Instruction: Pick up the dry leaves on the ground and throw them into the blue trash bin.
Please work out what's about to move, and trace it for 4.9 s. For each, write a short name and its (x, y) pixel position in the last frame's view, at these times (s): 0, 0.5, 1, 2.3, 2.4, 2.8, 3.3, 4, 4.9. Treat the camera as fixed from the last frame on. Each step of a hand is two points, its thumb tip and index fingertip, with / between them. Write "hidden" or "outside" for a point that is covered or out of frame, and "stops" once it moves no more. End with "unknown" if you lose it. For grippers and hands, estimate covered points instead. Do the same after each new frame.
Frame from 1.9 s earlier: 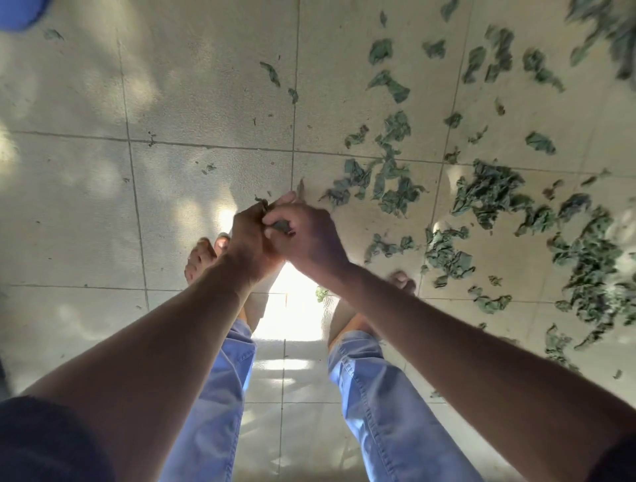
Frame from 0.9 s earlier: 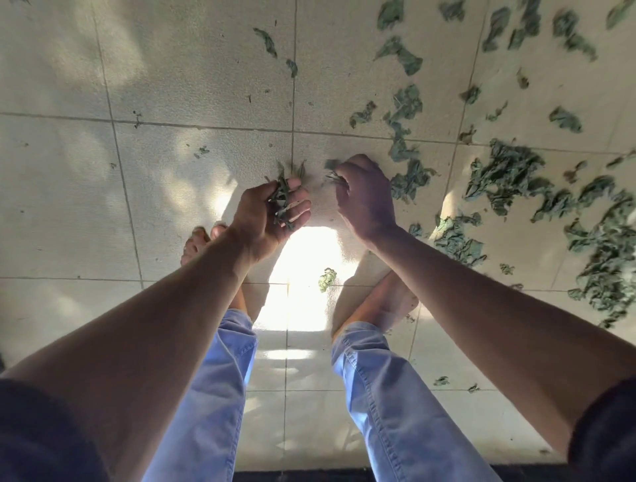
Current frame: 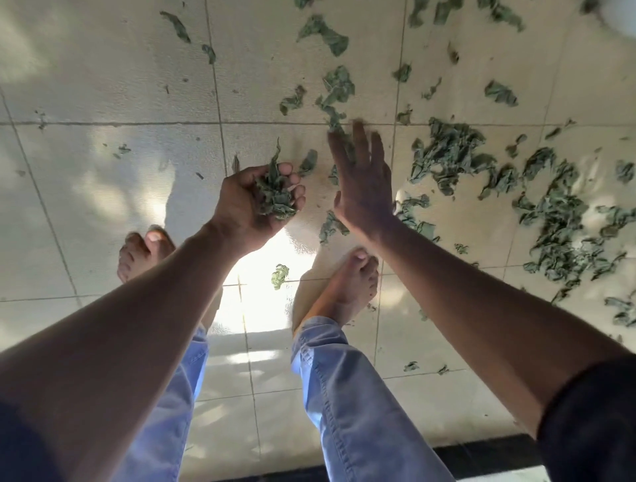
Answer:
handful of dry green leaves: (275, 192) (283, 202) (289, 190) (140, 200) (136, 200) (144, 205) (163, 204) (181, 163) (185, 161)
small clump of dry leaves: (338, 171) (352, 169) (309, 195) hidden hidden hidden hidden hidden hidden
left hand: (277, 172)/(291, 171) (283, 184)/(299, 185) (302, 168)/(317, 167) (143, 178)/(149, 180) (139, 179)/(144, 179) (148, 187)/(155, 187) (162, 186)/(173, 184) (185, 148)/(192, 150) (184, 140)/(189, 135)
right hand: (352, 191)/(338, 130) (359, 193)/(347, 179) (299, 197)/(294, 181) (214, 210)/(223, 154) (211, 229)/(218, 168) (244, 229)/(228, 211) (214, 185)/(204, 177) (186, 216)/(179, 202) (300, 138)/(287, 142)

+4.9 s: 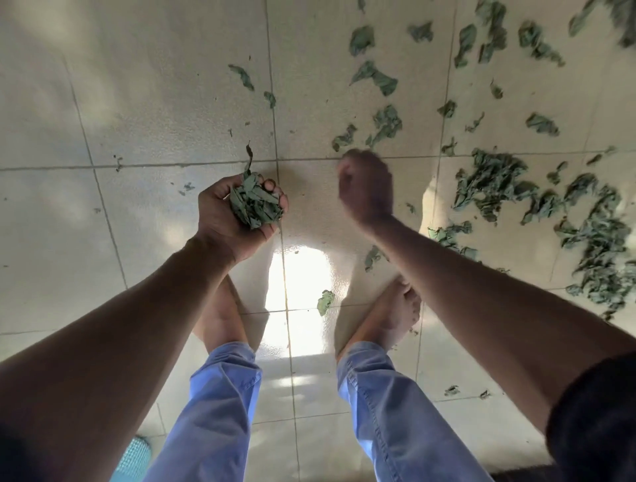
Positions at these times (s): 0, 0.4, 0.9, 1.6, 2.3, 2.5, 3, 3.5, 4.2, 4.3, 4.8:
handful of dry green leaves: (255, 201) (279, 176) (276, 183) (297, 164) (252, 163) (215, 169) (209, 177) (240, 179) (263, 185) (252, 190) (246, 189)
crumpled dry leaves: (386, 123) (386, 123) (346, 128) (305, 185) hidden hidden hidden hidden hidden hidden hidden
narrow dry leaf: (241, 77) (241, 77) (241, 77) (241, 77) (241, 77) (241, 77) (275, 124) (305, 138) hidden hidden hidden
left hand: (254, 182)/(262, 178) (280, 152)/(289, 152) (277, 161)/(287, 161) (294, 164)/(312, 161) (249, 143)/(262, 135) (213, 146)/(219, 142) (208, 155)/(213, 150) (234, 158)/(246, 153) (260, 164)/(273, 158) (248, 170)/(259, 165) (243, 168)/(256, 165)
right hand: (352, 173)/(340, 177) (353, 126)/(385, 111) (341, 140)/(345, 119) (301, 180)/(289, 173) (277, 88)/(265, 57) (274, 95)/(237, 58) (293, 117)/(282, 119) (311, 155)/(310, 146) (311, 157)/(306, 139) (315, 148)/(308, 129) (312, 150)/(304, 142)

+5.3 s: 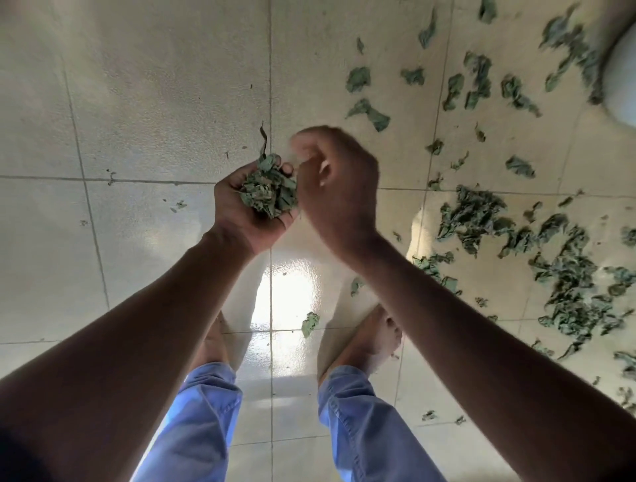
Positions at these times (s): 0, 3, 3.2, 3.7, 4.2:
handful of dry green leaves: (267, 187) (461, 261) (420, 259) (360, 250) (373, 268)
small pale green leaf: (310, 323) (310, 323) (310, 323) (310, 323) (337, 328)
left hand: (272, 168)/(284, 165) (457, 235)/(501, 239) (427, 234)/(454, 235) (360, 234)/(382, 236) (383, 245)/(401, 254)
right hand: (316, 161)/(300, 142) (589, 299)/(595, 268) (502, 304)/(516, 281) (311, 345)/(326, 322) (350, 335)/(345, 330)

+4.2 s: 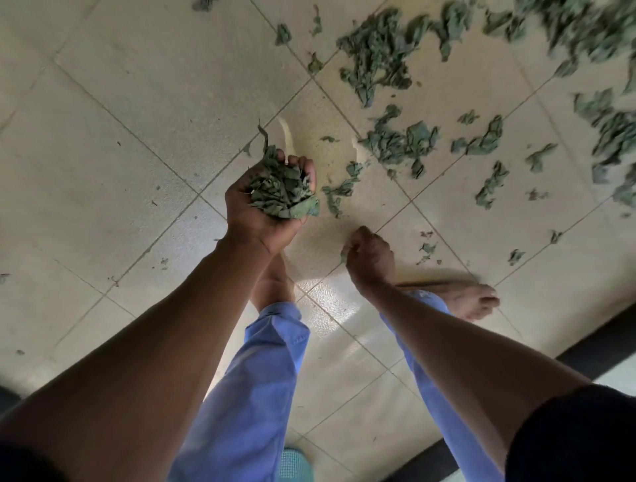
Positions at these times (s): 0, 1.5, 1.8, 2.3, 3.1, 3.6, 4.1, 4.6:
handful of dry green leaves: (281, 188) (352, 175) (304, 161) (296, 167) (283, 177) (296, 150) (297, 183) (325, 164)
curled dry leaf pieces: (342, 188) (342, 188) (342, 188) (334, 195) (348, 185) (328, 136) hidden hidden
left hand: (276, 163)/(286, 158) (352, 152)/(371, 151) (302, 141)/(316, 135) unknown
right hand: (358, 249)/(352, 248) (401, 217)/(390, 198) (375, 199)/(364, 192) (332, 215)/(337, 163) (358, 191)/(340, 186) (329, 131)/(295, 118) (301, 157)/(284, 149) (333, 156)/(342, 102)

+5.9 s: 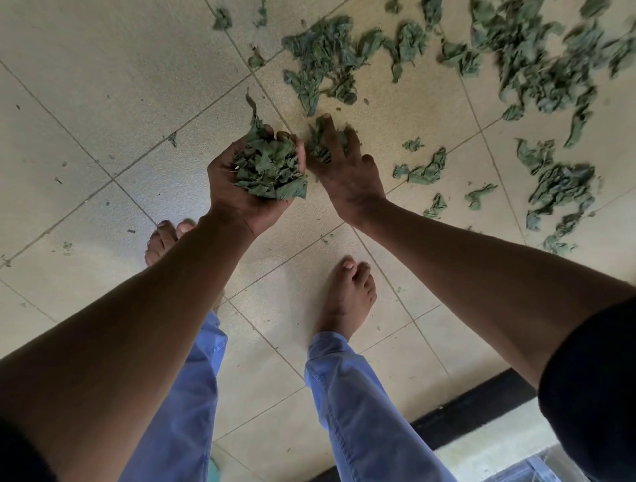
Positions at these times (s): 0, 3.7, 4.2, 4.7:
handful of dry green leaves: (268, 166) outside outside outside

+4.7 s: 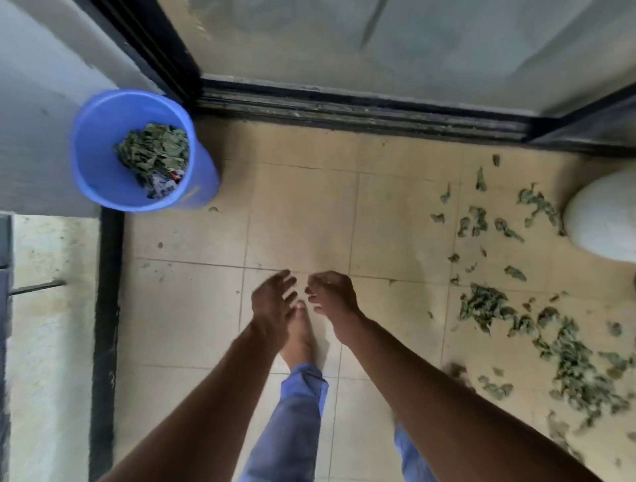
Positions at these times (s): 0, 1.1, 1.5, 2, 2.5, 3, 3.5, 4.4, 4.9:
large clump of dry leaves: (485, 305) (509, 314) (522, 323) (609, 371) outside (532, 330) (499, 328) (524, 345) (521, 348)
twisted dry leaves: (523, 325) (523, 325) (523, 325) (523, 325) (523, 325) (523, 325) (475, 313) (521, 335) (500, 329)
left hand: (284, 277)/(296, 272) (479, 337)/(478, 337) (466, 334)/(462, 333) (539, 326)/(554, 335) (543, 331)/(566, 344) (495, 305)/(508, 311) (464, 304)/(475, 311) (483, 318)/(497, 330) (487, 323)/(506, 334)
right hand: (307, 280)/(303, 285) (466, 321)/(482, 294) (492, 322)/(486, 312) (560, 357)/(565, 348) (556, 369)/(555, 357) (524, 338)/(537, 323) (482, 341)/(479, 317) (534, 342)/(538, 341) (512, 345)/(515, 343)

